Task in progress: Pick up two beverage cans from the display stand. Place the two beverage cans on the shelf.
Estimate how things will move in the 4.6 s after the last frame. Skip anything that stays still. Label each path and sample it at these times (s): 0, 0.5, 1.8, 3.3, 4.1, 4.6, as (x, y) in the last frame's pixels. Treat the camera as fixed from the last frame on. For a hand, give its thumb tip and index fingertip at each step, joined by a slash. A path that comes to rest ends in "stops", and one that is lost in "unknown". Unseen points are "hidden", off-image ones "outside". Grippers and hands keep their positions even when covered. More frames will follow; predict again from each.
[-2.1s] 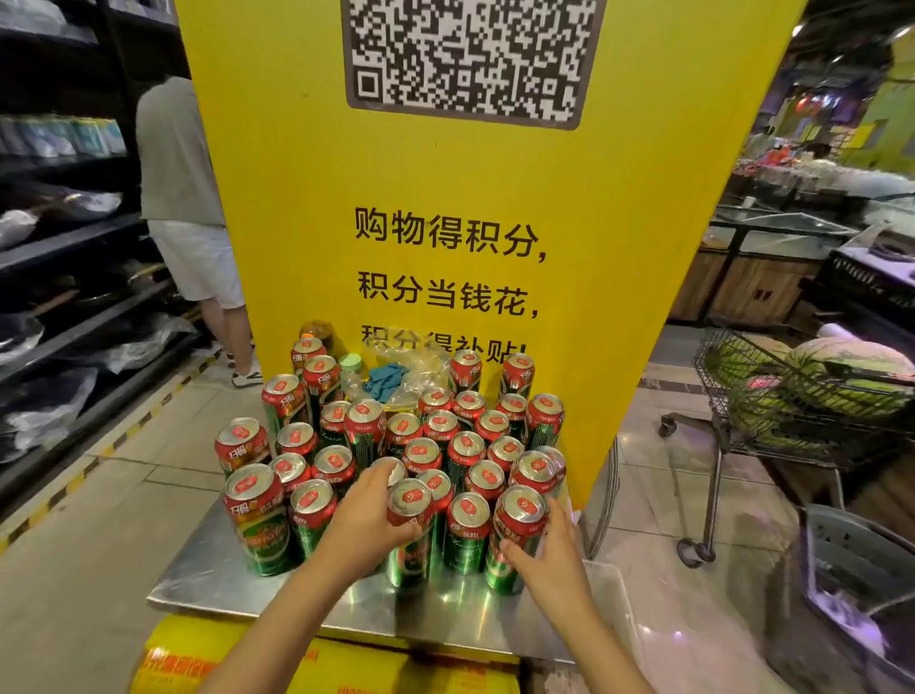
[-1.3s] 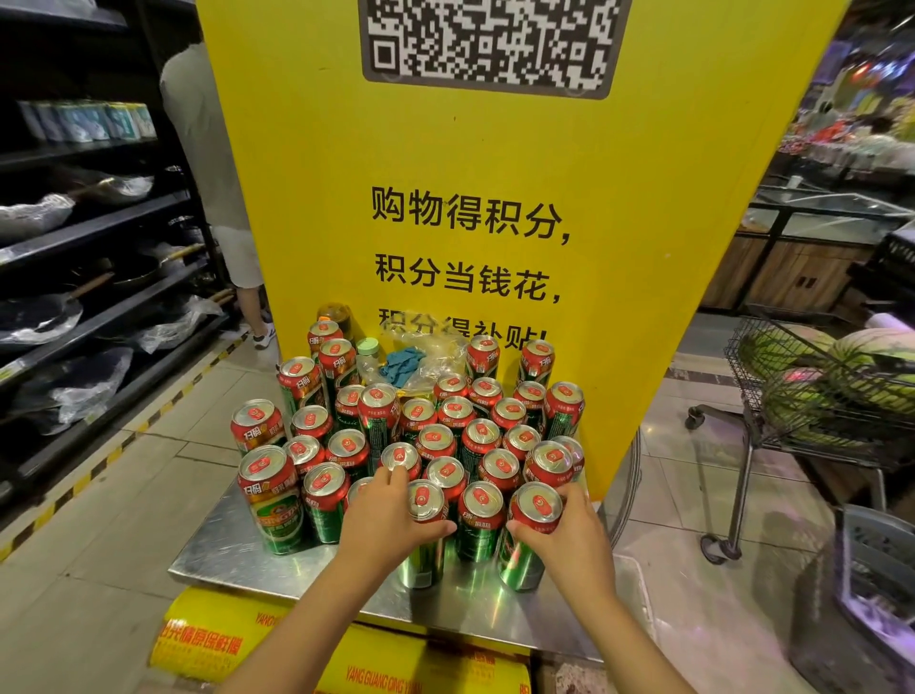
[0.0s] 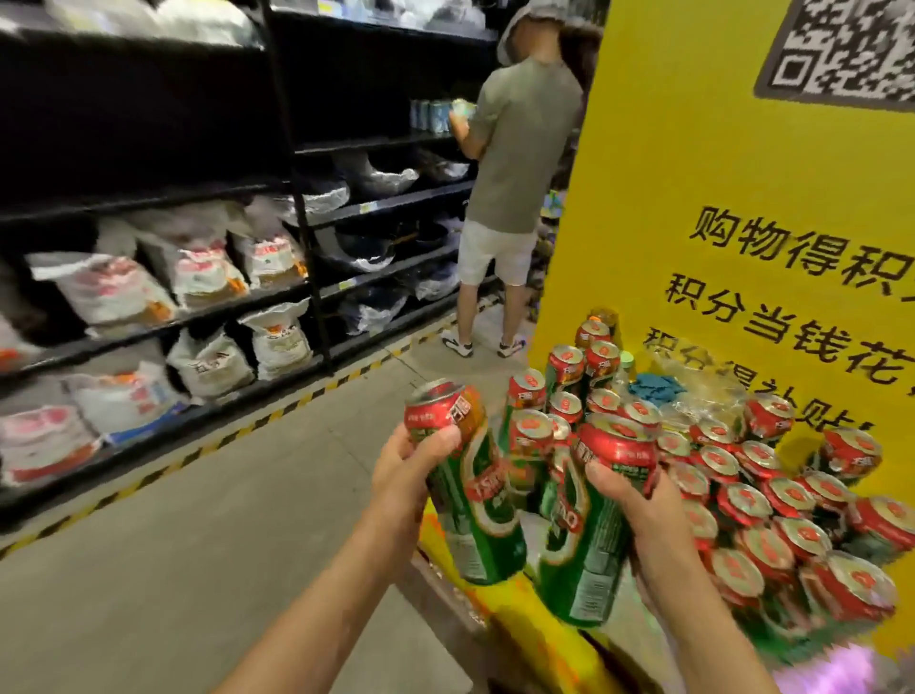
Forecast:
tall green and red beer can: (466, 482) outside outside outside outside outside
tall green and red beer can: (595, 519) (129, 444) outside outside outside outside
left hand: (463, 442)/(462, 411) outside outside outside outside outside
right hand: (588, 488)/(589, 437) (86, 409)/(125, 386) outside outside outside outside

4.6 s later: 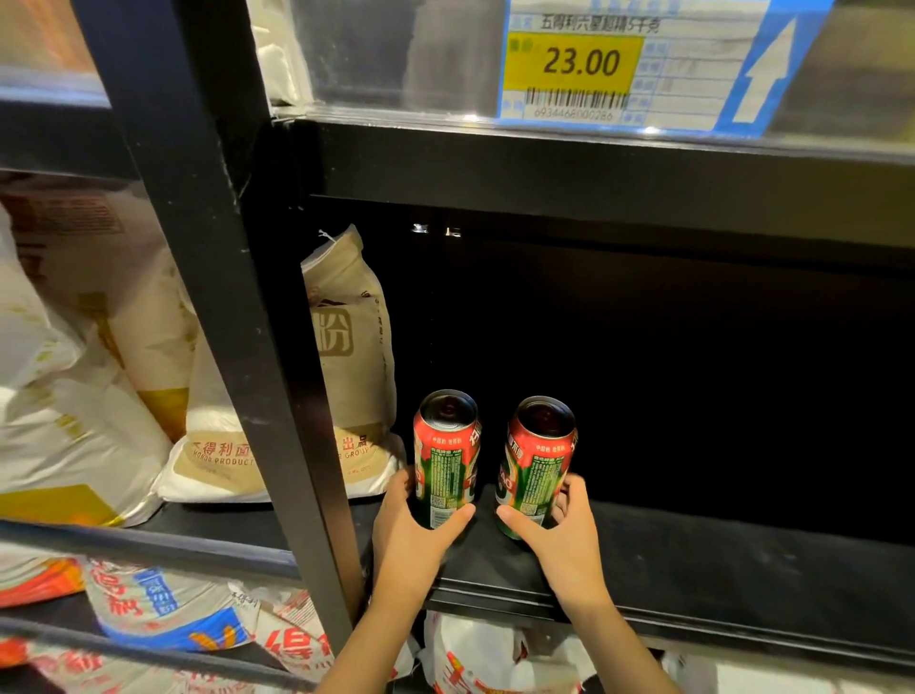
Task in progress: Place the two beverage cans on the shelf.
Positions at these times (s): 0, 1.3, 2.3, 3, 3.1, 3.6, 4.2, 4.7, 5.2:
tall green and red beer can: (446, 458) (455, 457) (460, 456) (459, 458) (459, 459) (457, 451) (454, 442) (453, 429) (452, 426)
tall green and red beer can: (535, 465) (527, 463) (526, 459) (527, 460) (526, 461) (524, 455) (520, 445) (516, 434) (515, 433)
left hand: (471, 509)/(429, 466) (473, 512)/(433, 468) (478, 513)/(432, 463) (469, 510)/(432, 457) (473, 513)/(433, 460) (469, 506)/(429, 455) (467, 494)/(437, 455) (464, 479)/(437, 451) (450, 514)/(428, 472)
right hand: (496, 516)/(533, 478) (494, 516)/(530, 474) (496, 515)/(525, 476) (495, 514)/(523, 475) (496, 515)/(524, 475) (497, 519)/(523, 474) (493, 502)/(515, 476) (494, 486)/(515, 466) (493, 495)/(520, 465)

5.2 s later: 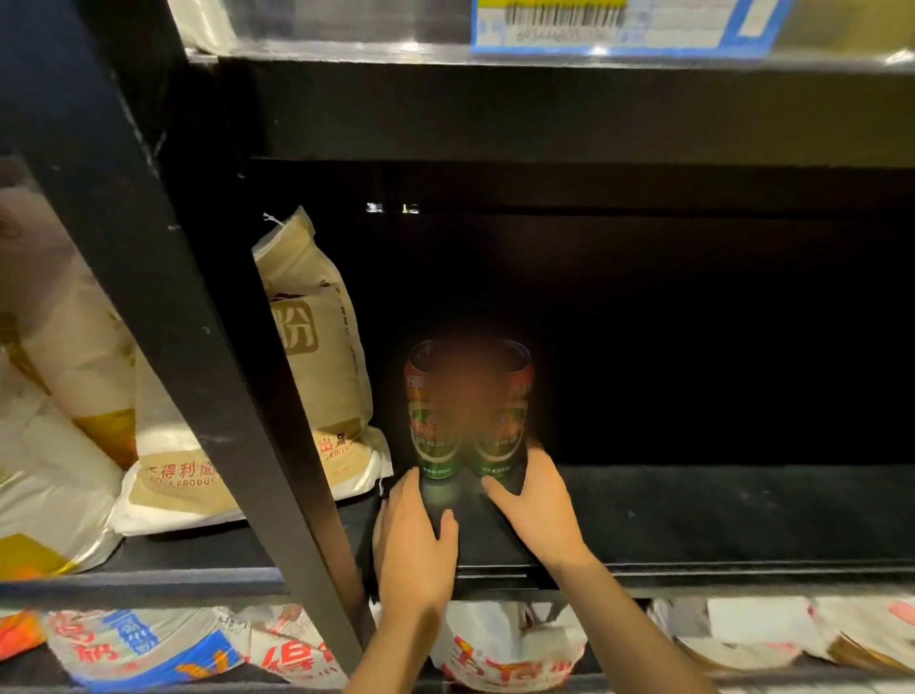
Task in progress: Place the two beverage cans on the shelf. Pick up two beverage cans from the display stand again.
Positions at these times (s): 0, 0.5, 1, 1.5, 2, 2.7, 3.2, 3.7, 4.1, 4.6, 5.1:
tall green and red beer can: (503, 411) (495, 391) stops
left hand: (443, 502)/(414, 463) outside/(697, 665) unknown
right hand: (484, 476)/(507, 442) outside unknown

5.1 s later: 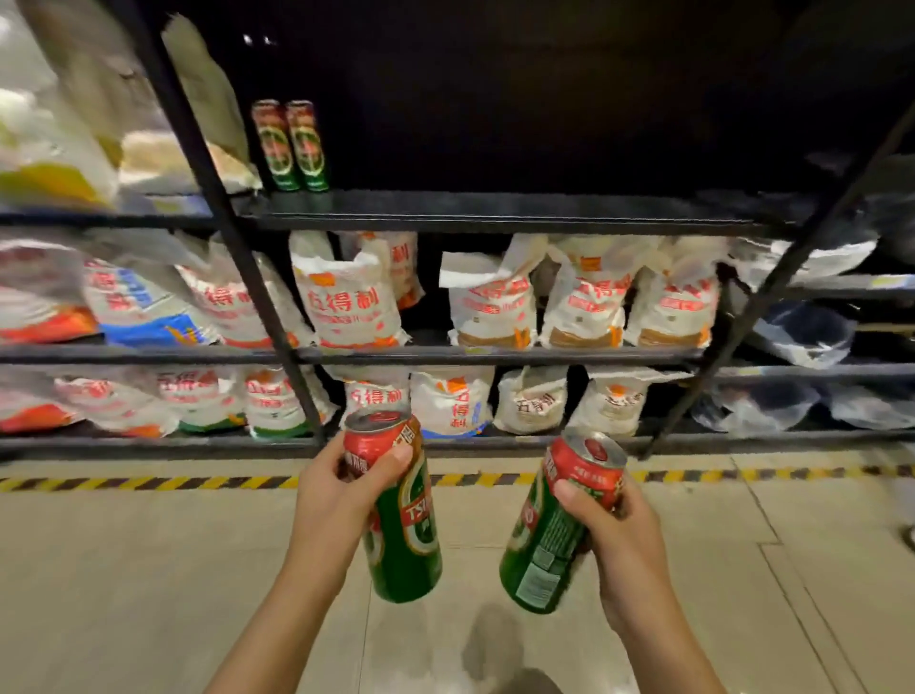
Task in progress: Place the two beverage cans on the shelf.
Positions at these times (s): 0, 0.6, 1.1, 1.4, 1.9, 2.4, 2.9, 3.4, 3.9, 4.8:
tall green and red beer can: (395, 505) (338, 296) (279, 219) (253, 170) (253, 140) (251, 139) (249, 134) (255, 147) (264, 159) (263, 150)
tall green and red beer can: (562, 519) (441, 283) (380, 207) (330, 167) (296, 138) (295, 141) (291, 138) (306, 154) (310, 159) (310, 160)
left hand: (411, 450)/(398, 428) (332, 259)/(317, 251) (278, 192)/(266, 187) (262, 143)/(250, 143) (267, 127)/(255, 115) (267, 134)/(253, 118) (267, 133)/(258, 123) (281, 165)/(253, 146) (288, 190)/(256, 165) (280, 178)/(267, 170)
right hand: (560, 502)/(565, 459) (420, 263)/(436, 247) (366, 194)/(377, 185) (315, 156)/(330, 151) (276, 131)/(301, 120) (283, 144)/(299, 129) (274, 133)/(306, 130) (283, 180)/(316, 154) (293, 195)/(314, 160) (298, 196)/(322, 169)

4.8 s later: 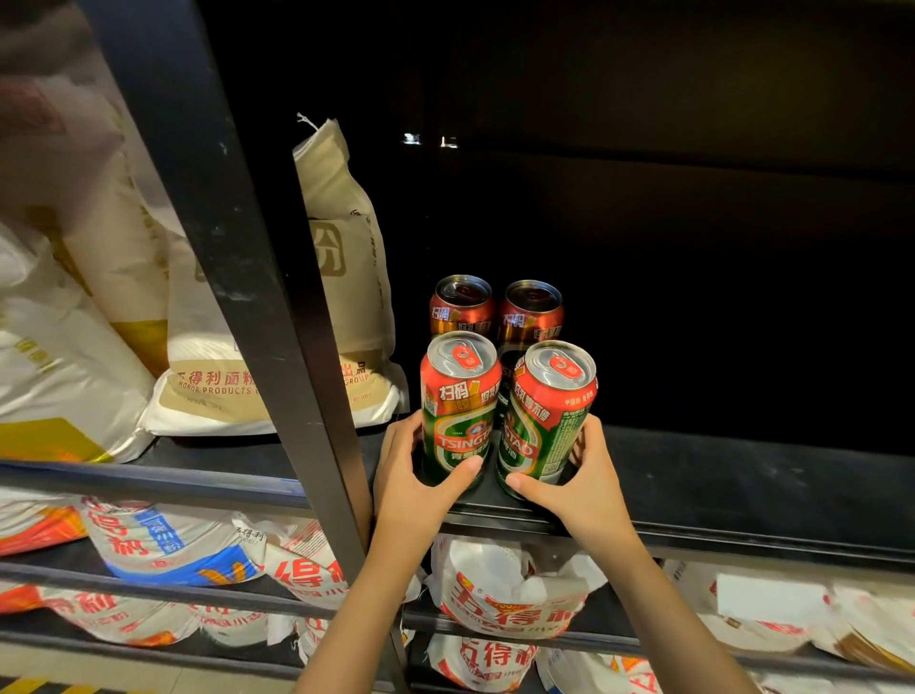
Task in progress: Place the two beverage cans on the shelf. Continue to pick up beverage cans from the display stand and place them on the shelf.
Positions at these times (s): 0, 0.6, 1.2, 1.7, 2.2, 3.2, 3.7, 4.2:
tall green and red beer can: (543, 418) (539, 414) (536, 413) (536, 411) (534, 403) (533, 400) (538, 414) hidden
left hand: (480, 458)/(440, 411) (477, 459)/(440, 407) (468, 459)/(435, 408) (475, 468)/(433, 405) (475, 460)/(433, 403) (467, 461)/(427, 414) (626, 659)/(622, 604) unknown
right hand: (504, 482)/(549, 412) (504, 475)/(537, 415) (505, 477)/(534, 415) (501, 480)/(535, 416) (505, 471)/(533, 414) (504, 467)/(533, 410) outside unknown

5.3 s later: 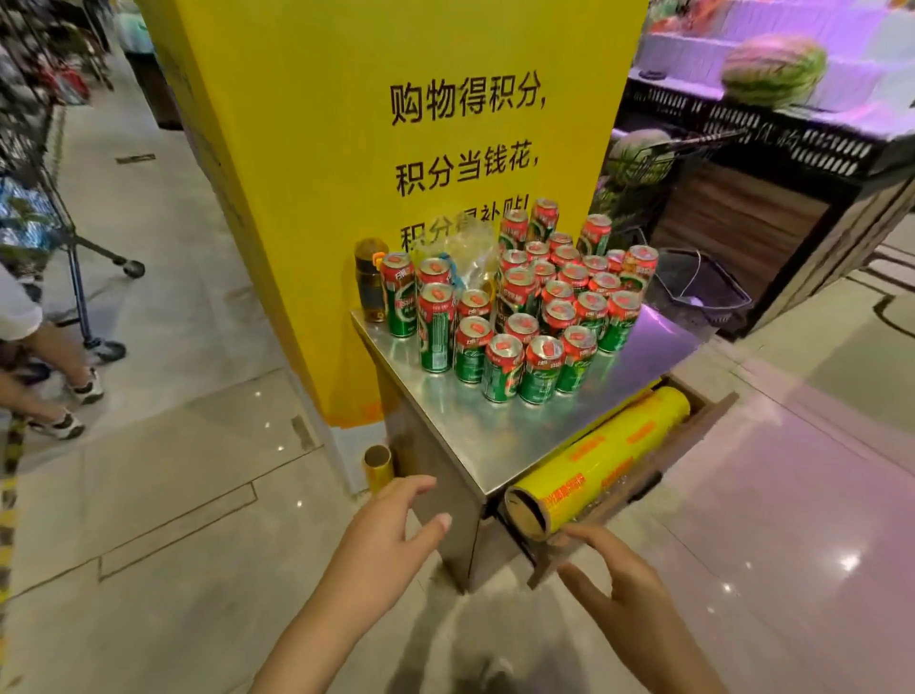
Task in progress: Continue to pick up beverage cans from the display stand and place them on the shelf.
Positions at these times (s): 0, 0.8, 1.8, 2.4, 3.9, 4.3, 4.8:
tall green and red beer can: (400, 295) (400, 295) (404, 298) (404, 316) (489, 484) outside hidden
tall green and red beer can: (436, 328) (436, 328) (436, 323) (434, 330) (525, 612) outside hidden
left hand: (446, 509)/(441, 470) (383, 334)/(384, 321) (404, 279)/(412, 249) (401, 297)/(412, 265) (503, 465)/(541, 451) outside unknown
right hand: (553, 569)/(549, 534) (446, 340)/(457, 308) (414, 313)/(433, 277) (406, 314)/(437, 289) (505, 530)/(597, 569) unknown

